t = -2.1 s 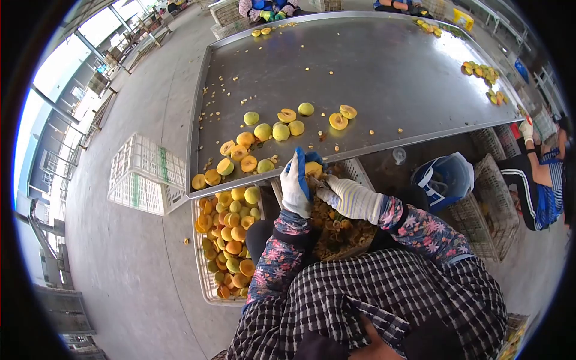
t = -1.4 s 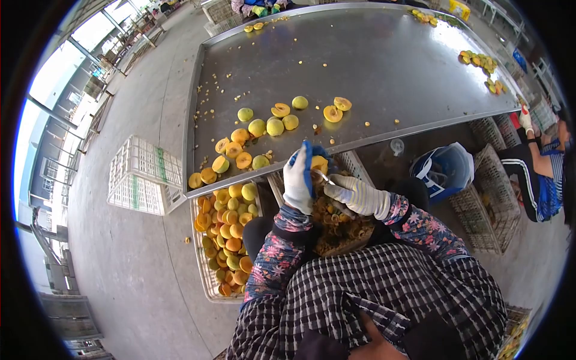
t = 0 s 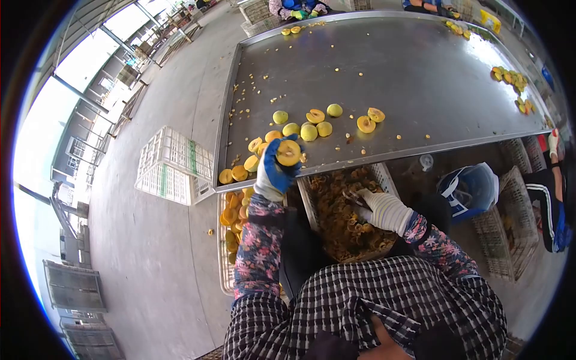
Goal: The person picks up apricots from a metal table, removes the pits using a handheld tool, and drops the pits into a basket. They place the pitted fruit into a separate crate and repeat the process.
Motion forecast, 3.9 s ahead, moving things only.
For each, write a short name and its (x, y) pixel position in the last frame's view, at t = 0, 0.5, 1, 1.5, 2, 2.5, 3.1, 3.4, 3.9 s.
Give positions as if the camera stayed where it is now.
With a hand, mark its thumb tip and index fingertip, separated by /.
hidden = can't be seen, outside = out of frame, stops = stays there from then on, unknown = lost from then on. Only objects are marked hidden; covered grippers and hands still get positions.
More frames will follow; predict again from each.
metal pitting tool: (355, 198) (338, 183) (337, 185) (340, 191) (340, 194) (345, 194) (346, 197) (351, 197) (358, 193)
green-skinned apricot half: (288, 152) (326, 175) (326, 178) (328, 183) (332, 184) (339, 185) (340, 187) stops
left hand: (277, 142)/(295, 139) (335, 176)/(330, 157) (321, 173)/(321, 160) (314, 170)/(330, 164) (336, 176)/(335, 162) (335, 168)/(344, 173) (326, 164)/(343, 171) (333, 163)/(347, 174) (335, 164)/(347, 177)
right hand: (359, 210)/(361, 196) (343, 197)/(350, 184) (347, 200)/(348, 185) (345, 204)/(348, 187) (340, 209)/(340, 199) (346, 207)/(348, 197) (342, 205)/(345, 215) (349, 204)/(351, 219) (363, 202)/(361, 218)

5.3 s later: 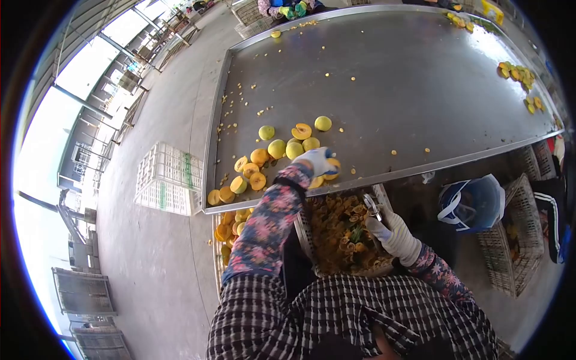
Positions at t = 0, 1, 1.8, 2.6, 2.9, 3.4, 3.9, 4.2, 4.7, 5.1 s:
metal pitting tool: (372, 207) (321, 203) (320, 197) (310, 185) (326, 182) (327, 205) (333, 214) (335, 210) (317, 220) (326, 217)
orange apricot half: (331, 168) (307, 197) (305, 193) (309, 195) (318, 201) (318, 204) (322, 211) (326, 207) (314, 205) (324, 205)
round yellow apricot half: (316, 181) (298, 172) stops
left hand: (336, 169)/(326, 157) (284, 194)/(303, 178) (281, 188)/(301, 173) (301, 194)/(312, 180) (305, 195)/(317, 184) (308, 196)/(318, 185) (313, 196)/(328, 194) (314, 189)/(330, 189) (298, 189)/(317, 189) (309, 195)/(324, 182)
right hand: (368, 221)/(368, 220) (323, 218)/(329, 196) (318, 215)/(327, 203) (308, 205)/(312, 195) (322, 199)/(323, 196) (329, 222)/(337, 207) (333, 230)/(340, 215) (335, 227)/(337, 211) (314, 225)/(323, 233) (322, 225)/(328, 228)

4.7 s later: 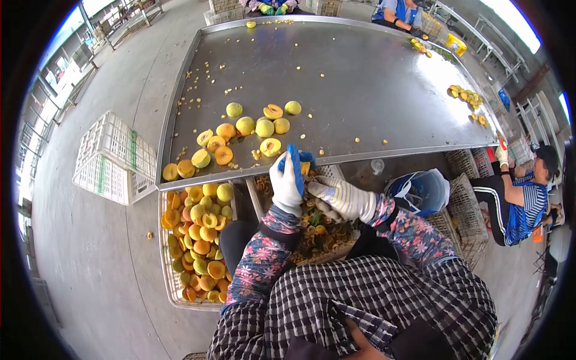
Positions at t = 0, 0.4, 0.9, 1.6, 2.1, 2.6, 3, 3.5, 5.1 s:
metal pitting tool: (311, 181) (316, 180) (316, 191) (329, 208) (332, 207) (310, 164) (302, 172) (313, 180) (336, 213)
round yellow apricot half: (270, 147) (270, 147) (270, 147) (270, 147) (285, 144) (295, 157) (295, 163) (299, 165) (237, 191)
left hand: (294, 150)/(309, 154) (301, 158)/(310, 151) (298, 150)/(314, 159) (237, 154)/(231, 156) (292, 140)/(282, 135) (264, 142)/(291, 131) (269, 152)/(291, 145) (280, 150)/(298, 152) (235, 175)/(236, 167)
right hand: (311, 184)/(313, 196) (316, 186)/(314, 194) (317, 196)/(315, 211) (338, 221)/(336, 203) (338, 219)/(336, 200) (315, 183)/(323, 166) (305, 188)/(312, 171) (312, 193)/(307, 172) (343, 222)/(349, 213)

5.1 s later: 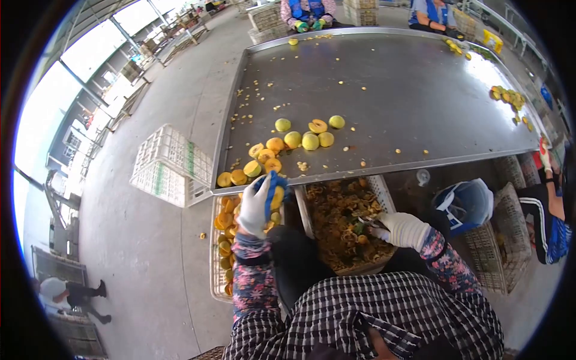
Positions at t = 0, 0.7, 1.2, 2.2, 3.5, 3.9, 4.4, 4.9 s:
metal pitting tool: (370, 222) (360, 222) (335, 170) (333, 199) (360, 221) (360, 221) (335, 177) (332, 192)
orange apricot half: (273, 166) (287, 163) (303, 160) (325, 183) hidden hidden hidden hidden
orange apricot half: (265, 157) (265, 157) (265, 157) (265, 157) (265, 157) (279, 160) (307, 167) (324, 183)
left hand: (275, 183)/(277, 177) (283, 164)/(270, 155) (287, 149)/(296, 141) (309, 165)/(333, 172) (256, 160)/(249, 159) (280, 154)/(268, 148) (280, 153)/(302, 144) (297, 170)/(322, 166)
right hand: (375, 231)/(383, 223) (365, 232)/(373, 222) (336, 191)/(340, 182) (336, 210)/(340, 197) (367, 231)/(375, 222) (365, 230)/(373, 221) (339, 198)/(345, 184) (338, 208)/(344, 191)

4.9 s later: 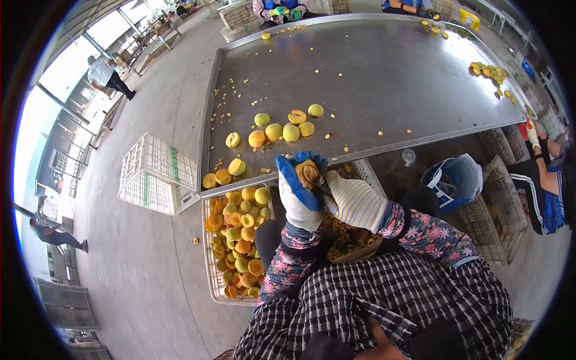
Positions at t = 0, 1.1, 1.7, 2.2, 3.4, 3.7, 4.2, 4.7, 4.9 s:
metal pitting tool: (317, 181) (319, 183) (316, 181) (325, 186) (323, 194) (326, 198) (326, 191) (345, 196) (353, 209)
orange apricot half: (307, 174) (308, 176) (304, 169) (311, 179) (317, 185) (320, 186) (319, 184) (299, 185) (225, 213)
left hand: (278, 164)/(303, 156) (290, 169)/(307, 157) (294, 169)/(299, 156) (288, 163)/(310, 160) (301, 161)/(319, 167) (307, 161)/(322, 168) (305, 158)/(320, 169) (279, 161)/(299, 169) (209, 197)/(226, 202)
right hand: (324, 197)/(328, 179) (327, 195)/(331, 181) (317, 197)/(315, 175) (329, 199)/(328, 182) (323, 208)/(322, 203) (323, 211)/(319, 195) (330, 198)/(334, 214) (346, 206)/(347, 218) (355, 217)/(357, 216)

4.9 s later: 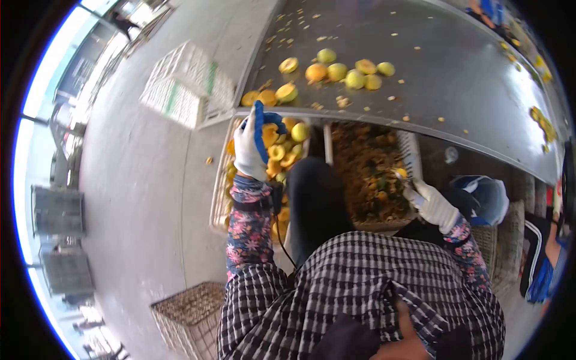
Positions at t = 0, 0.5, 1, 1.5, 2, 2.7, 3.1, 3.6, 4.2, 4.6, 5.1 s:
metal pitting tool: (405, 181) (398, 188) (396, 194) (390, 192) (389, 190) (388, 188) (387, 182) (386, 177) (385, 172) stops
left hand: (258, 110)/(276, 122) (277, 202)/(271, 200) (316, 139)/(306, 120) (289, 191)/(280, 178) (249, 165)/(242, 159) (250, 128)/(238, 121) (268, 160)/(261, 158) (260, 203)/(254, 204) (239, 199)/(223, 195) (237, 201)/(224, 203) (244, 214)/(225, 210)
right hand: (407, 190)/(405, 189) (400, 200)/(402, 184) (399, 206)/(401, 183) (395, 204)/(395, 180) (398, 201)/(394, 178) (394, 199)/(392, 177) (388, 189)/(385, 174) (392, 178)/(389, 166) (384, 183)/(384, 169) stops

